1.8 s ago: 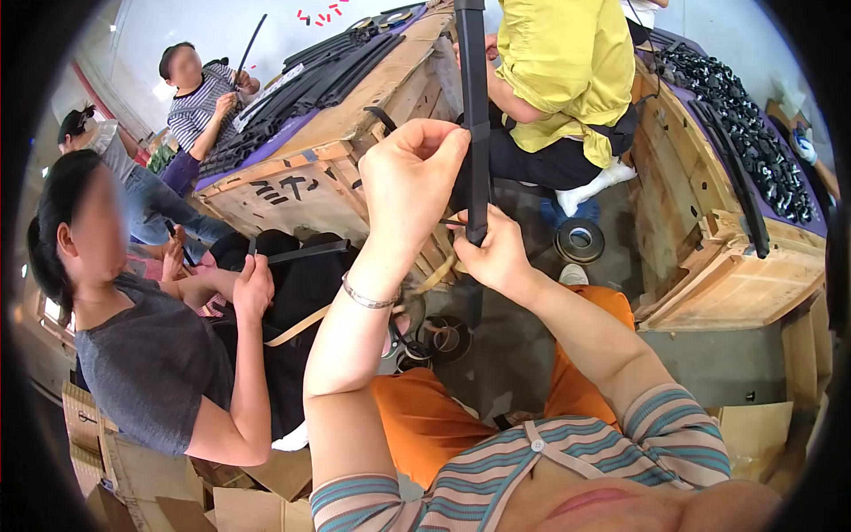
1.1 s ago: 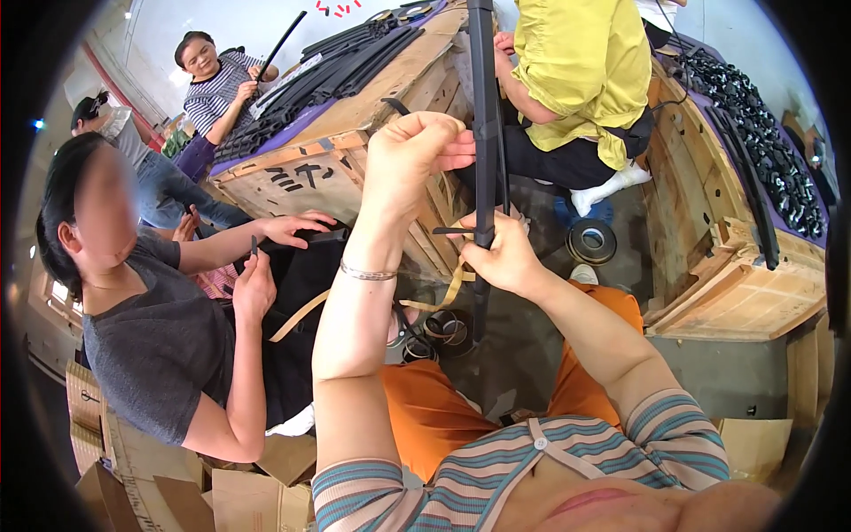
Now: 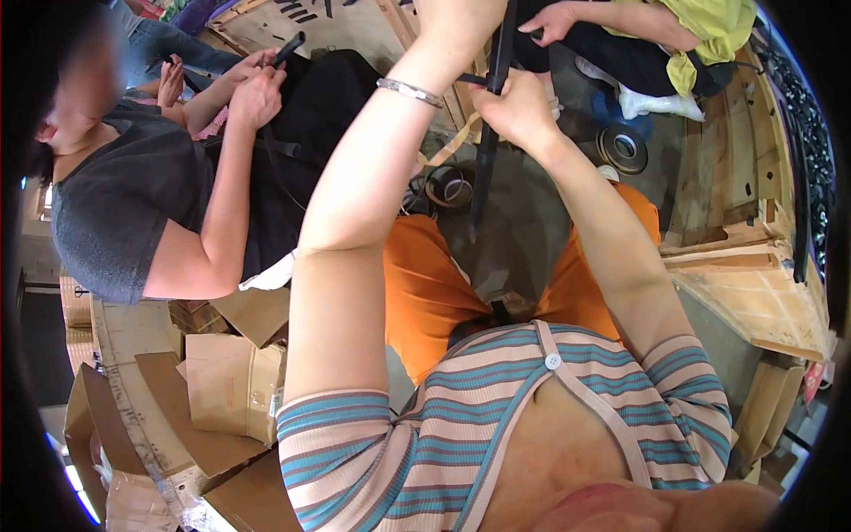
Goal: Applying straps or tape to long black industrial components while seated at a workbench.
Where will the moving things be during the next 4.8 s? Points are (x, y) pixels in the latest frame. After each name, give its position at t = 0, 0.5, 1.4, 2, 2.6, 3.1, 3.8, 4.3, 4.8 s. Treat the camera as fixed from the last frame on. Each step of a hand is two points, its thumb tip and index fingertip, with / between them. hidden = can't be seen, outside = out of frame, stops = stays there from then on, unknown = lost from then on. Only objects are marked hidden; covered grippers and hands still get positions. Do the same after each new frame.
long black plastic bar: (497, 80) (484, 69) (479, 83) (493, 91) (511, 74) outside (518, 23) (458, 34) (416, 36)
black tape strip with tan backing: (465, 126) (463, 143) (466, 141) (469, 161) (474, 151) (526, 101) (540, 96) (510, 85) (527, 86)
left hand: outside (445, 7)/(454, 16) (400, 13)/(403, 15) (417, 22)/(441, 24) (466, 18)/(485, 27) (471, 20)/(488, 33) (504, 49)/(512, 73) (467, 50)/(457, 54) (425, 47)/(414, 55)
right hand: (474, 89)/(479, 94) (476, 120)/(473, 119) (488, 127)/(465, 125) (513, 138)/(463, 133) (499, 139)/(469, 136) (553, 52)/(555, 68) (538, 32)/(522, 9) (510, 44)/(510, 47) (531, 36)/(534, 49)

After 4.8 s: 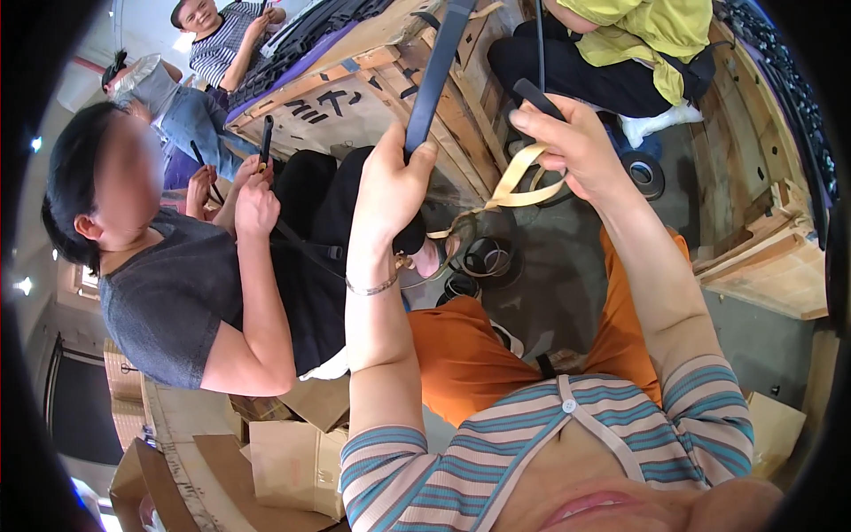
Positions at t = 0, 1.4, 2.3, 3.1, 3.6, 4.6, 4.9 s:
long black plastic bar: (418, 133) (440, 151) (452, 143) (407, 120) (430, 145) (485, 171) (536, 184)
black tape strip with tan backing: (527, 165) (514, 155) (527, 164) (504, 154) (523, 166) (558, 200) (582, 218)
left hand: (428, 142)/(420, 152) (449, 162)/(428, 165) (455, 143)/(465, 163) (411, 127)/(424, 146) (422, 123)/(444, 148) (482, 159)/(468, 208) (518, 181)/(496, 246)
right hand: (518, 115)/(525, 124) (488, 115)/(493, 110) (509, 115)/(501, 106) (513, 134)/(503, 113) (523, 122)/(519, 137) (536, 138)/(536, 159) (550, 155)/(551, 174)

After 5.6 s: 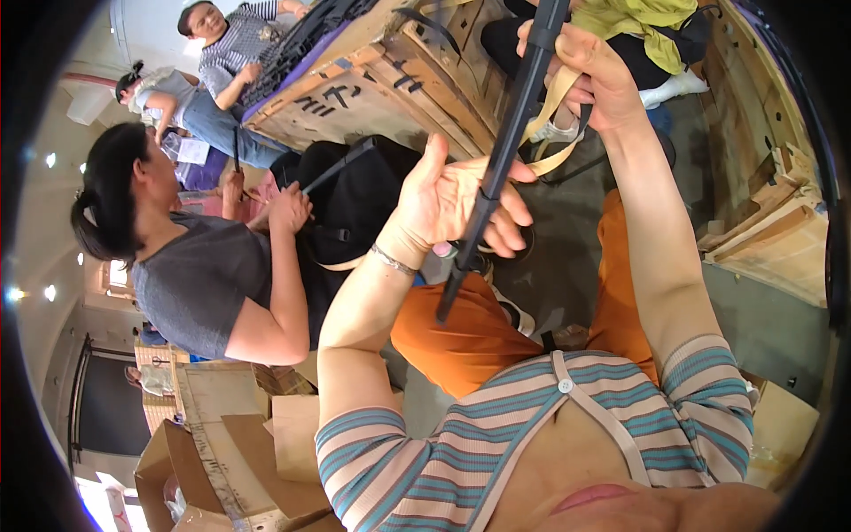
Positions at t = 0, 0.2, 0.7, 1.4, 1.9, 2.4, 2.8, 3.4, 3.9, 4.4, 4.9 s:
long black plastic bar: (515, 120) (519, 99) (445, 109) (438, 104) (451, 94) (438, 111) (404, 133) (492, 174) (504, 193) (446, 145) (447, 134)
black tape strip with tan backing: (553, 113) (563, 101) (500, 175) (499, 176) (498, 180) (484, 185) (482, 170) (513, 209) (514, 207) (512, 197) (475, 194)
left hand: (428, 128)/(533, 174) (470, 186)/(514, 197) (445, 140)/(458, 140) (453, 139)/(462, 134) (464, 142)/(462, 129) (437, 135)/(425, 119) (411, 148)/(404, 135) (471, 203)/(493, 212) (495, 215)/(498, 221) (442, 162)/(458, 171) (440, 164)/(454, 175)
right hand: (569, 37)/(524, 32) (575, 24)/(537, 26) (471, 131)/(467, 130) (466, 123)/(463, 115) (469, 121)/(469, 120) (461, 130)/(464, 132) (489, 140)/(491, 136) (487, 134)/(467, 168) (484, 167)/(493, 176) (492, 107)/(526, 156) (462, 159)/(467, 158)

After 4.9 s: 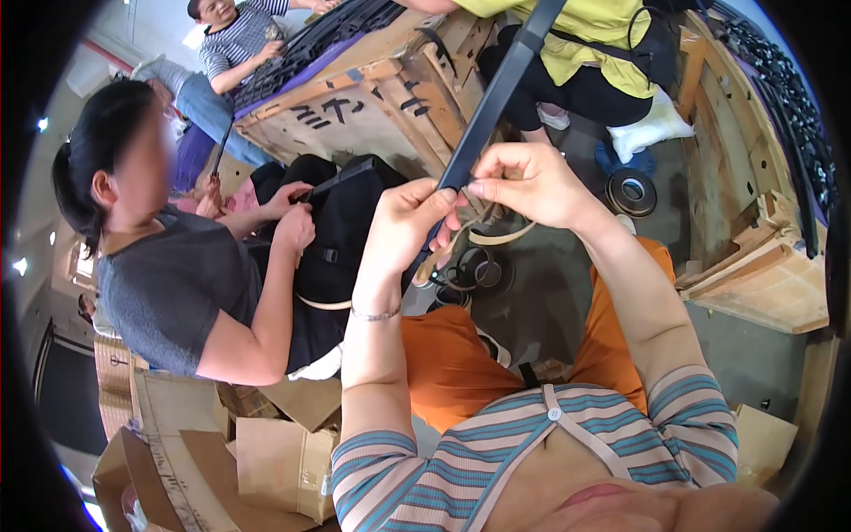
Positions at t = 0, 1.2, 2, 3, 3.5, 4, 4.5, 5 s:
long black plastic bar: (463, 160) (475, 146) (479, 144) (492, 153) (492, 151) (513, 200) (500, 231) (412, 161)
black tape strip with tan backing: (485, 223) (525, 189) (524, 192) (543, 206) (542, 203) (543, 224) (523, 201) (497, 214)
left hand: (452, 189)/(463, 202) (455, 193)/(467, 208) (459, 194)/(467, 210) (464, 201)/(479, 206) (457, 197)/(479, 208) (484, 242)/(482, 215) (469, 254)/(473, 222) (400, 185)/(398, 167)
right hand: (477, 187)/(481, 187) (506, 136)/(517, 150) (502, 138)/(516, 150) (527, 163)/(518, 148) (527, 160)/(524, 146) (534, 142)/(522, 154) (542, 177)/(534, 175) (493, 173)/(484, 180)

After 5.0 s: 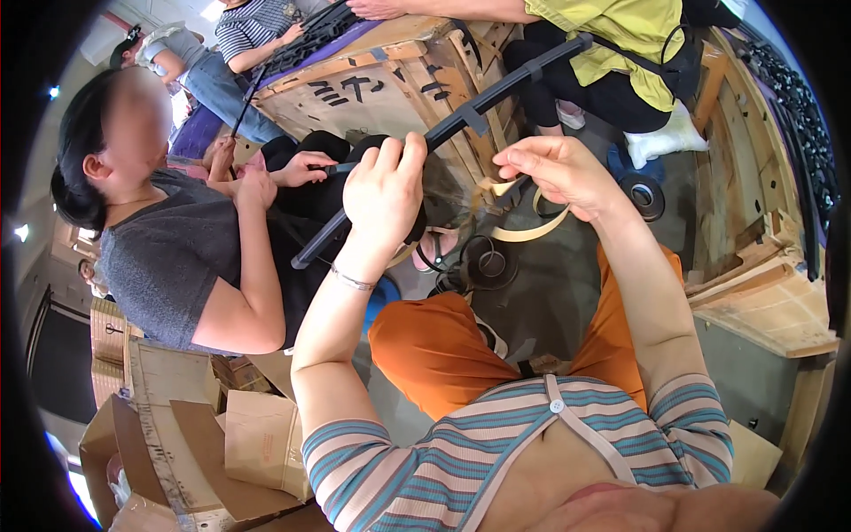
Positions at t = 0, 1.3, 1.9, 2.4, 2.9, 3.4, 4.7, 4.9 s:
long black plastic bar: (432, 138) (476, 161) (524, 151) (566, 132) (480, 127) (530, 129) (527, 195) (529, 194)
black tape strip with tan backing: (512, 197) (529, 194) (549, 186) (585, 175) (530, 198) (530, 200) (504, 233) (508, 234)
left hand: (418, 160)/(418, 142) (488, 182)/(489, 161) (491, 141)/(527, 163) (514, 198)/(529, 211) (462, 173)/(507, 173) (492, 212)/(518, 193) (496, 244)/(497, 233) (489, 242)/(484, 233)
right hand: (512, 156)/(502, 163) (527, 123)/(542, 147) (560, 99)/(544, 111) (602, 88)/(580, 88) (520, 139)/(511, 139) (526, 140)/(526, 148) (512, 213)/(520, 206) (511, 205)/(517, 203)

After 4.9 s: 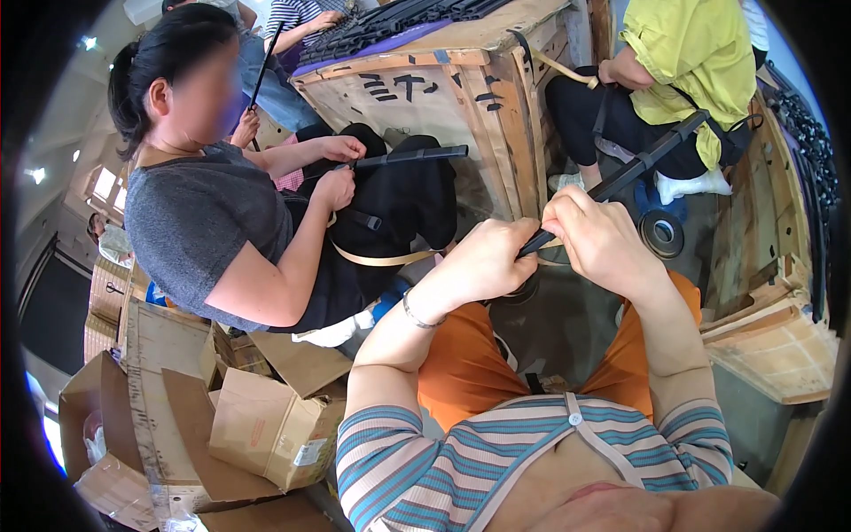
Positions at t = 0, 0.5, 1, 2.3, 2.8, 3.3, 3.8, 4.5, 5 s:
long black plastic bar: (574, 215) (569, 219) (570, 203) (545, 196) (477, 194) (436, 167) (491, 165) (485, 157) (485, 158)
black tape strip with tan backing: (552, 250) (550, 265) (552, 243) (538, 263) (526, 241) (538, 240) (532, 194) (526, 186) (525, 187)
left hand: (530, 255)/(526, 246) (526, 261)/(525, 253) (526, 247)/(527, 233) (516, 283)/(529, 265) (480, 217)/(468, 208) (443, 198)/(429, 198) (489, 213)/(473, 216) (480, 212)/(466, 216) (481, 212)/(467, 216)
right hand: (557, 223)/(564, 221) (560, 235)/(559, 223) (557, 208)/(556, 204) (530, 239)/(513, 233) (532, 217)/(523, 219) (545, 205)/(543, 215) (533, 158)/(549, 176) (523, 145)/(550, 169) (519, 145)/(551, 170)

